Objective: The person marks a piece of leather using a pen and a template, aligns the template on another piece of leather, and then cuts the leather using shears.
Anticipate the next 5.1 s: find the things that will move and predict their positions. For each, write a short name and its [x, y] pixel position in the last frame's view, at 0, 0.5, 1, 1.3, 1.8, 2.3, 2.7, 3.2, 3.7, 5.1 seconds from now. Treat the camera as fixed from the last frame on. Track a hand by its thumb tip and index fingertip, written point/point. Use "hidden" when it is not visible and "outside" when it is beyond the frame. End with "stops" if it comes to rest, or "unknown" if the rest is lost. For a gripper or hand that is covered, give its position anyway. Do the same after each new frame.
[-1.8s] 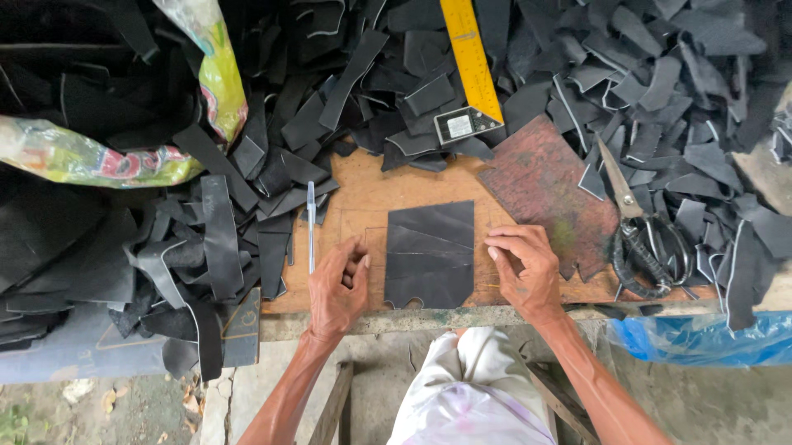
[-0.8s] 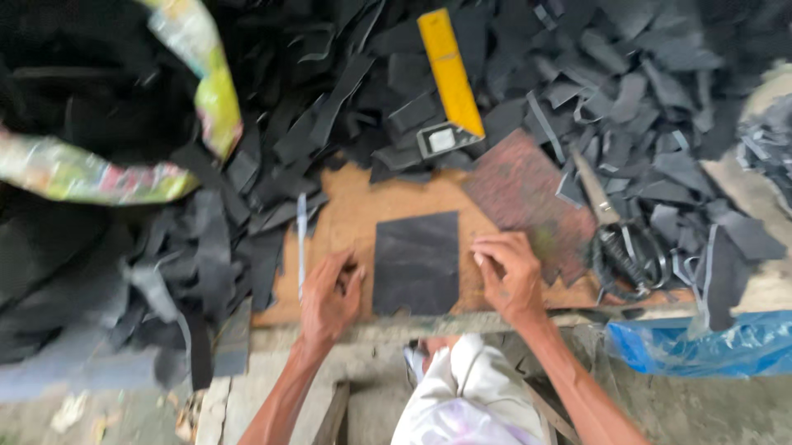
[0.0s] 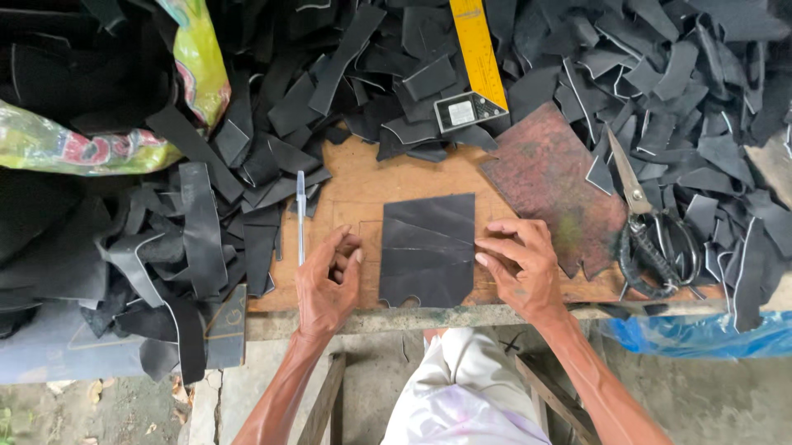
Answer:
left hand: [358, 254]/[348, 226] [349, 246]/[341, 216] [369, 258]/[354, 219] [356, 248]/[348, 217] [359, 248]/[354, 219] [363, 256]/[354, 223] [346, 246]/[338, 223] [364, 248]/[359, 225] [368, 242]/[362, 227] [130, 236]/[108, 233]
right hand: [480, 257]/[481, 240] [474, 260]/[475, 240] [483, 248]/[482, 232] [504, 235]/[496, 227] [479, 255]/[471, 242] [475, 258]/[470, 245] [481, 257]/[481, 240] [473, 267]/[474, 239] [419, 236]/[413, 221] [395, 237]/[388, 210]

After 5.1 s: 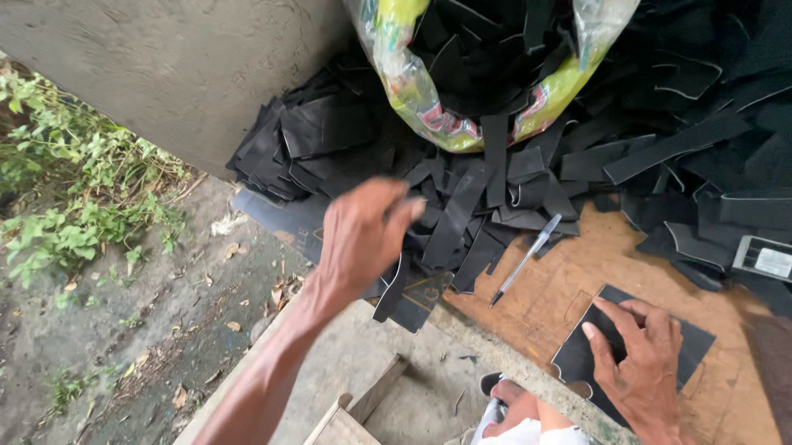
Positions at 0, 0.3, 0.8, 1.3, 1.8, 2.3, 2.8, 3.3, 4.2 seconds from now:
rounded black leather scrap: hidden hidden hidden [395, 288] [406, 282] [415, 243] [602, 399] [623, 421] [649, 380]
long black leather strip: [392, 290] [396, 281] [400, 267] [411, 231] [442, 266] [499, 273] stops
left hand: [416, 200]/[402, 188] [408, 280]/[389, 277] [395, 284]/[384, 282] [393, 244]/[392, 209] [405, 302]/[386, 297] [414, 249]/[417, 232] [559, 410]/[558, 360] [579, 431]/[599, 396] [608, 359]/[596, 358]
right hand: [589, 329]/[600, 301] [589, 327]/[601, 301] [589, 328]/[601, 301] [591, 328]/[603, 302] [589, 324]/[601, 298] [597, 323]/[610, 293] [632, 384]/[599, 354] [687, 414]/[753, 386] [675, 388]/[685, 364]

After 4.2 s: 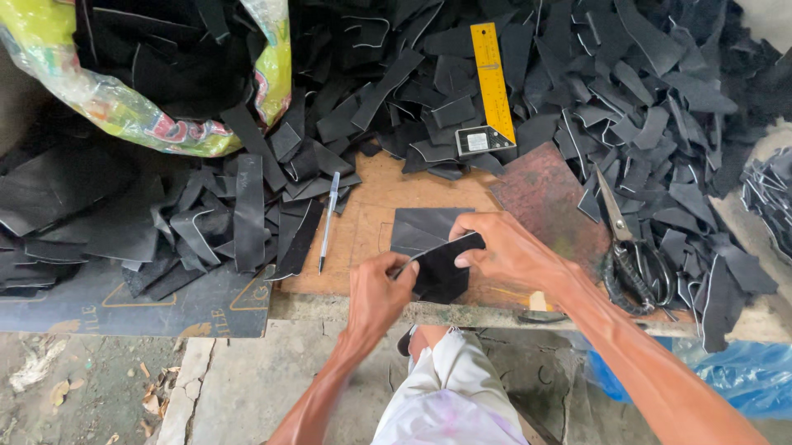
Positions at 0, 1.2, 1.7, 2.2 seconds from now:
rounded black leather scrap: [444, 266] [423, 281] [427, 281] [429, 282]
right hand: [461, 262]/[460, 242] [437, 305]/[436, 256] [442, 293]/[434, 249] [452, 294]/[443, 252]

